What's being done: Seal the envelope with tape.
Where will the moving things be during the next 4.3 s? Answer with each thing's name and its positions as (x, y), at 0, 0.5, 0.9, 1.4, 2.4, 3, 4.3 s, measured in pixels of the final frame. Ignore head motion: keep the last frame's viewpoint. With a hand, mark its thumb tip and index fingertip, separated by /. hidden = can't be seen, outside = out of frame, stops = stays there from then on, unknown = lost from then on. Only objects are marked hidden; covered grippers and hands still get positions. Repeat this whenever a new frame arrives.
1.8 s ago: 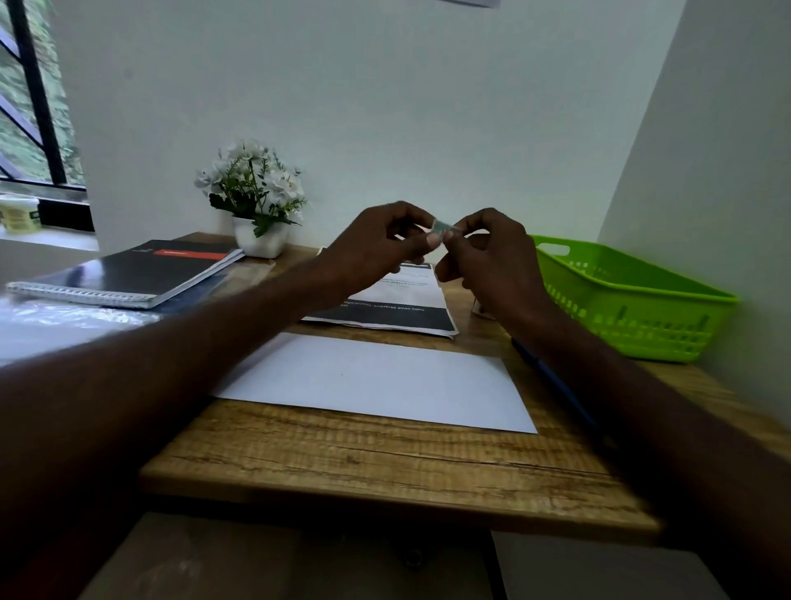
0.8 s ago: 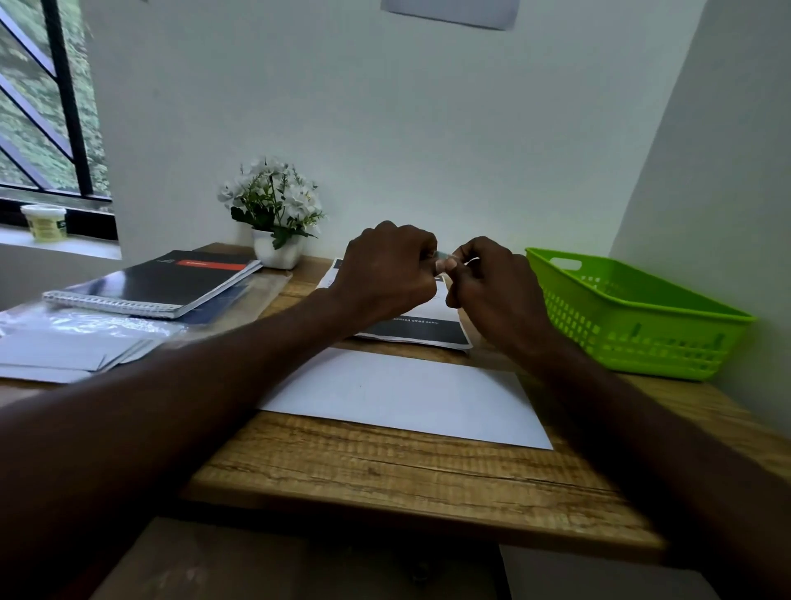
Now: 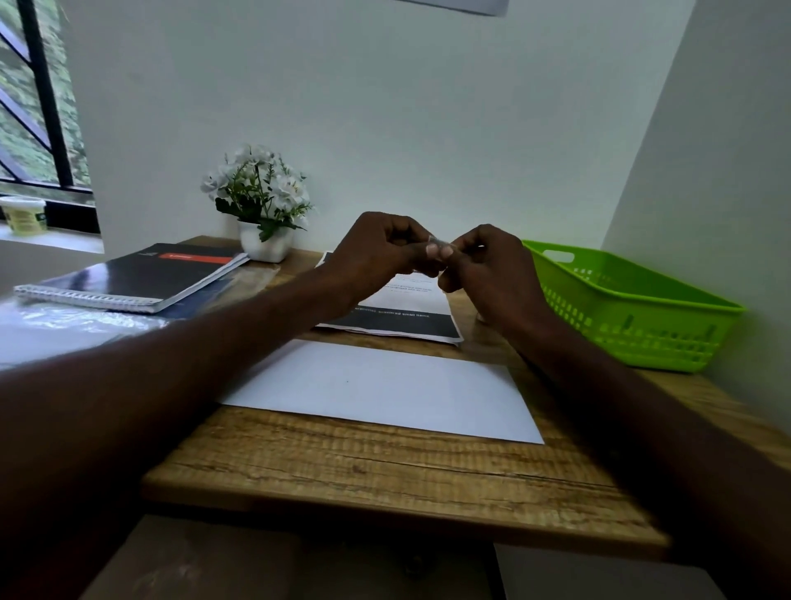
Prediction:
small piece of tape: (439, 244) (439, 252) (435, 255) (434, 265) (443, 274) (463, 266) (496, 371)
left hand: (440, 248)/(437, 250) (431, 259)/(428, 260) (429, 256)/(428, 260) (422, 264)/(426, 270) (429, 278)/(437, 272) (449, 276)/(436, 289) (475, 360)/(472, 351)
right hand: (439, 242)/(452, 253) (432, 251)/(440, 259) (433, 250)/(449, 264) (437, 263)/(458, 280) (457, 282)/(434, 252) (462, 268)/(461, 262) (504, 376)/(494, 353)

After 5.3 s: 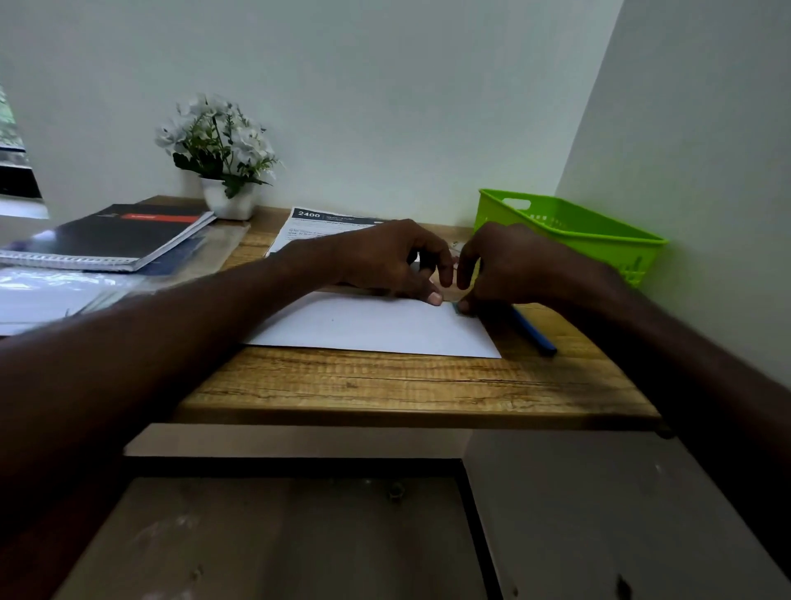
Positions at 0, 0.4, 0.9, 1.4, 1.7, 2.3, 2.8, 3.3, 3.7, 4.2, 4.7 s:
left hand: (446, 299)/(449, 282) (445, 302)/(457, 288) (442, 301)/(439, 299) (439, 302)/(436, 300) (440, 299)/(448, 298) (438, 299)/(440, 299) (439, 299)/(440, 301) (435, 301)/(437, 301) (440, 300)/(450, 293) (433, 300)/(434, 299) (396, 258)/(391, 258)
right hand: (454, 309)/(460, 288) (476, 285)/(463, 288) (462, 295)/(463, 286) (473, 282)/(463, 280) (485, 303)/(469, 293) (473, 307)/(472, 296) (466, 313)/(473, 300) (482, 286)/(471, 288) (477, 286)/(467, 280) (477, 301)/(473, 292) (405, 311)/(409, 281)

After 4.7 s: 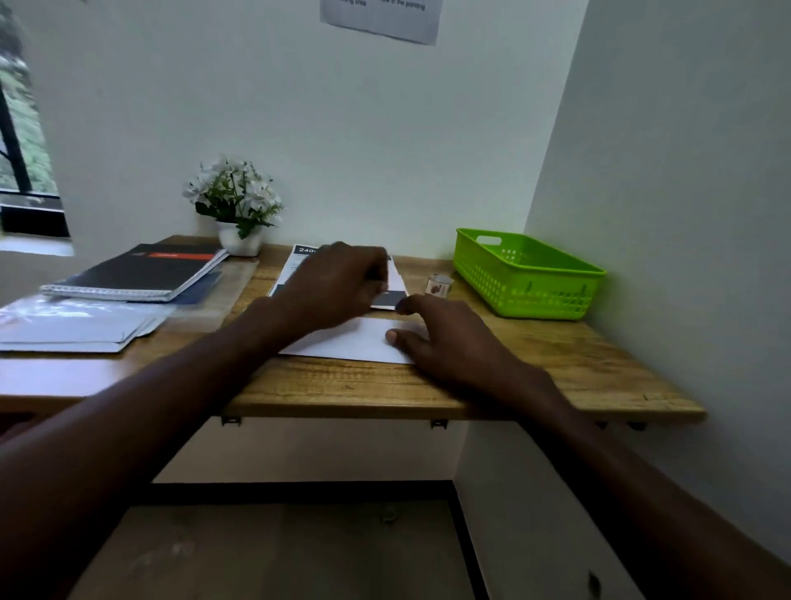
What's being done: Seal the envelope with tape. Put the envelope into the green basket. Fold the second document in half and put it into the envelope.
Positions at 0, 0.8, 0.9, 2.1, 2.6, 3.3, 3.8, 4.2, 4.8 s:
white envelope: (365, 339) (356, 276) (363, 261) (509, 239) (503, 254) (493, 247) stops
printed document with dark bands: (340, 272) (340, 272) (340, 272) (340, 272) (340, 272) (339, 268) (335, 268) (337, 257) (329, 237)
left hand: (384, 289)/(380, 289) (275, 241)/(259, 238) (268, 233)/(272, 228) (471, 202)/(465, 200) (470, 216)/(464, 232) (325, 267)/(294, 266) (311, 256)/(286, 251) (314, 236)/(301, 241) (284, 200)/(301, 206)
right hand: (391, 331)/(395, 308) (396, 263)/(396, 251) (407, 246)/(406, 238) (556, 263)/(553, 262) (545, 267)/(549, 259) (356, 275)/(370, 277) (354, 277)/(367, 283) (369, 258)/(369, 265) (372, 227)/(389, 228)

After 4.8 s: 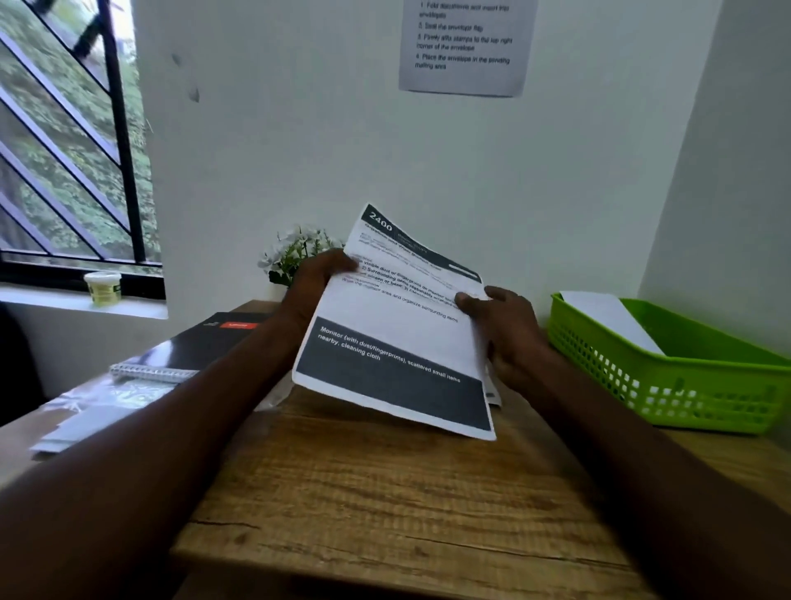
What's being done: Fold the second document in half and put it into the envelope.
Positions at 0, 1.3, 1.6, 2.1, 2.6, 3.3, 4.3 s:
printed document with dark bands: (400, 318) (402, 343) (399, 344) (401, 352) (407, 368) (415, 386) (396, 367)
left hand: (352, 270)/(370, 276) (358, 297)/(357, 289) (357, 294)/(358, 285) (341, 294)/(349, 285) (359, 293)/(357, 280) (388, 299)/(387, 297) (369, 277)/(361, 278)
right hand: (451, 297)/(470, 296) (453, 298)/(462, 294) (454, 312)/(460, 305) (470, 312)/(461, 294) (466, 299)/(462, 287) (416, 307)/(413, 307) (436, 294)/(438, 292)

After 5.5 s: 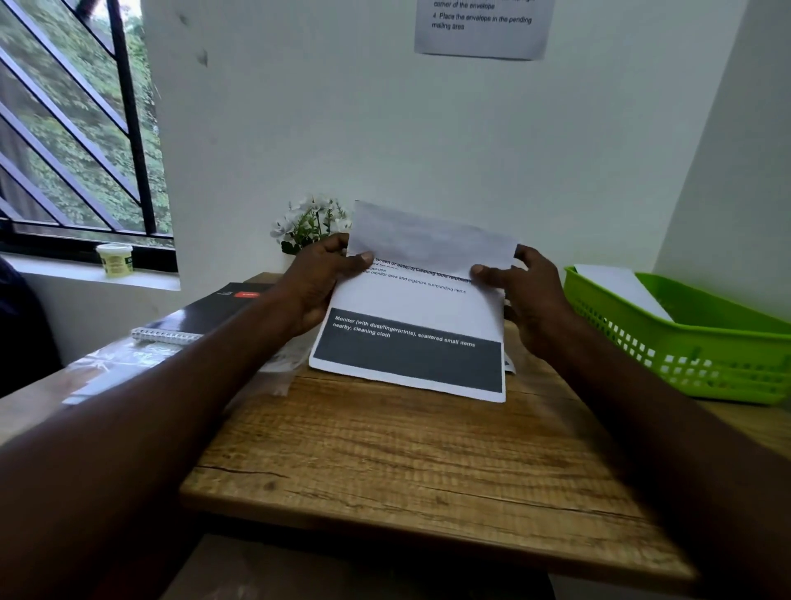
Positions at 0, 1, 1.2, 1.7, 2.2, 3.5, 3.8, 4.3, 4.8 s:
printed document with dark bands: (419, 299) (418, 321) (429, 334) (430, 337) (409, 307) (407, 302) (412, 303) (421, 301) (421, 272)
left hand: (371, 264)/(373, 247) (371, 264)/(377, 254) (391, 276)/(395, 267) (401, 276)/(398, 274) (362, 253)/(360, 252) (366, 239)/(358, 233) (359, 231)/(347, 237) (378, 257)/(381, 257) (361, 260)/(364, 244)
right hand: (472, 272)/(490, 249) (503, 243)/(481, 252) (432, 282)/(432, 285) (430, 273)/(427, 277) (465, 261)/(472, 264) (460, 258)/(464, 261) (463, 254)/(467, 261) (476, 246)/(482, 261) (468, 284)/(466, 264)

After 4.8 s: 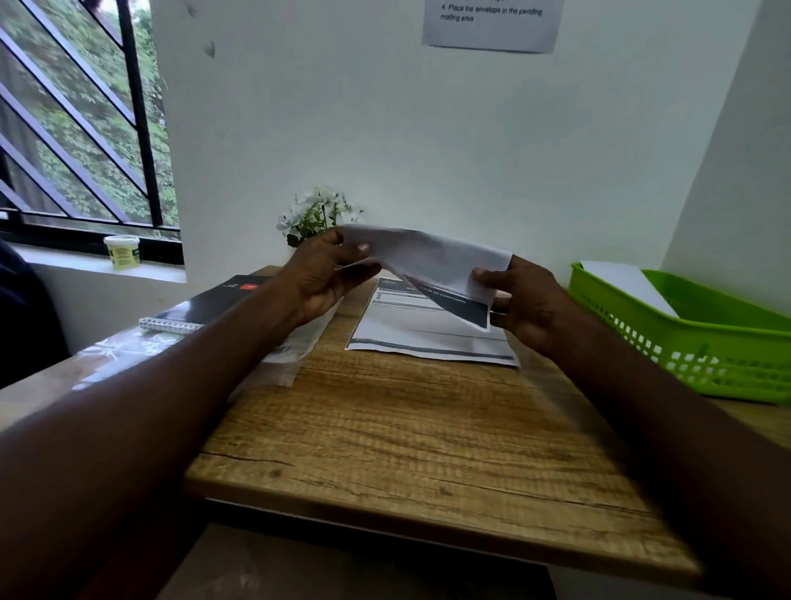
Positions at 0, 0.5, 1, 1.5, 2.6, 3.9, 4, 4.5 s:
printed document with dark bands: (426, 266) (427, 272) (418, 304) (421, 314) (386, 259) (427, 293) (432, 293) (458, 413)
left hand: (366, 254)/(370, 237) (373, 246)/(375, 240) (386, 260)/(385, 260) (404, 270)/(404, 261) (355, 242)/(351, 241) (373, 250)/(366, 267) (379, 256)/(372, 264) (403, 357)/(398, 354)
right hand: (474, 278)/(472, 258) (491, 262)/(486, 264) (467, 266)/(460, 268) (438, 285)/(435, 284) (521, 260)/(512, 262) (498, 273)/(482, 266) (503, 273)/(485, 265) (519, 393)/(505, 385)

